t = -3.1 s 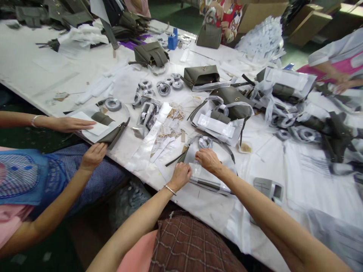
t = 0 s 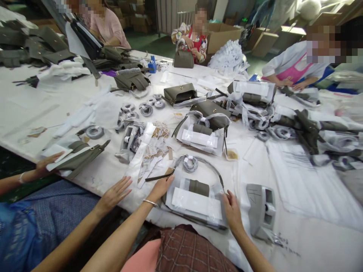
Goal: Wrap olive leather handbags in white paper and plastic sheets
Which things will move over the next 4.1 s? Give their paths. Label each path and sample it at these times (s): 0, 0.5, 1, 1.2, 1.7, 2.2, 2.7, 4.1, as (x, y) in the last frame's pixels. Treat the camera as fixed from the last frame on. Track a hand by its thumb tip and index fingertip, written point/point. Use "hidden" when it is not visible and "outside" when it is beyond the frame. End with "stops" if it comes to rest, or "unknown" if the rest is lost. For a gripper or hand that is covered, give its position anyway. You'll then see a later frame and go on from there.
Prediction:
olive handbag wrapped in white sheets: (196, 200) (211, 194) (219, 199) (239, 189) (316, 128) (266, 130) (266, 130) hidden
left hand: (174, 176)/(173, 181) (186, 173)/(189, 179) (188, 186)/(192, 189) (186, 181)/(186, 177) (182, 178)/(188, 171) (184, 173)/(187, 166) (180, 129)/(178, 131) (185, 163)/(191, 155)
right hand: (226, 195)/(228, 191) (248, 218)/(230, 223) (228, 201)/(218, 202) (253, 191)/(238, 190) (317, 139)/(313, 136) (222, 141)/(222, 143) (217, 141)/(217, 141) unknown

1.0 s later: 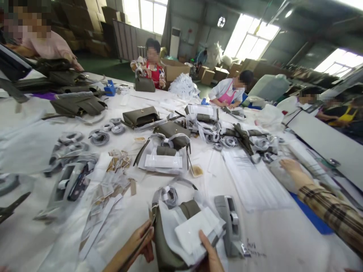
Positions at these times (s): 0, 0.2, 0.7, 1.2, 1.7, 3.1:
olive handbag wrapped in white sheets: (187, 233) (203, 213) (242, 141) (216, 146) (216, 146) hidden
left hand: (154, 228)/(160, 230) (153, 221)/(154, 214) (149, 218)/(156, 205) (150, 210)/(154, 200) (142, 156)/(142, 158) (152, 195)/(158, 184)
right hand: (198, 229)/(191, 235) (216, 210)/(206, 212) (246, 148)/(244, 146) (186, 162)/(187, 162) (181, 162)/(183, 162) unknown

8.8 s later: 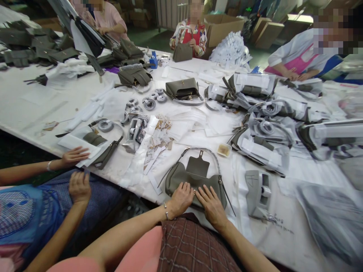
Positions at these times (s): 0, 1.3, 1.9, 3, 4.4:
olive leather handbag with flap: (196, 186) (195, 183) (195, 185) (195, 185) (197, 178)
left hand: (191, 196)/(193, 188) (186, 194)/(190, 188) (187, 196)/(191, 187) (191, 199)/(193, 182) (184, 132)/(179, 128)
right hand: (203, 202)/(195, 191) (194, 188)/(195, 190) (193, 204)/(189, 185) (196, 193)/(191, 180) (195, 190)/(190, 182)

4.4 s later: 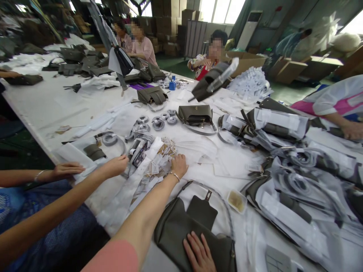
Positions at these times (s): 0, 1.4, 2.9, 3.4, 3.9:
white translucent wrapping sheet: (193, 153) (198, 248) (199, 253) (204, 266) (204, 262)
left hand: (188, 164)/(184, 158) outside (189, 271)/outside outside outside

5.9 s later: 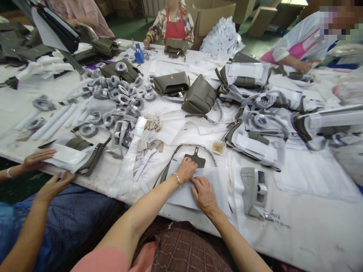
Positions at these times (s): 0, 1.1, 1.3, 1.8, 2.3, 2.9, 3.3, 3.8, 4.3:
left hand: (197, 171)/(195, 169) (191, 183)/(192, 183) (192, 182)/(193, 182) (191, 186)/(192, 185) (191, 186)/(191, 186) (193, 182)/(193, 183) (193, 186)/(192, 183) (192, 185)/(193, 182) (191, 183)/(192, 183)
right hand: (193, 186)/(190, 180) (193, 190)/(191, 186) (193, 189)/(191, 186) (192, 189)/(191, 187) (193, 189)/(192, 189) (197, 187)/(194, 187) stops

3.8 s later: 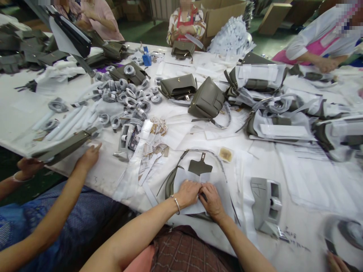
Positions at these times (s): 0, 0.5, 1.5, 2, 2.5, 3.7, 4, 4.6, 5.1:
left hand: (198, 194)/(199, 190) (197, 192)/(198, 191) (194, 197)/(196, 192) (195, 192)/(196, 190) (194, 191)/(197, 189) (195, 193)/(197, 191) (191, 200)/(192, 199) (192, 200)/(193, 196) (194, 231)/(194, 214)
right hand: (201, 194)/(200, 195) (201, 194)/(199, 194) (198, 200)/(195, 196) (198, 198)/(196, 197) (196, 192)/(195, 191) (195, 198)/(193, 201) (194, 199)/(192, 201) (193, 198)/(192, 200) (200, 201)/(196, 196)

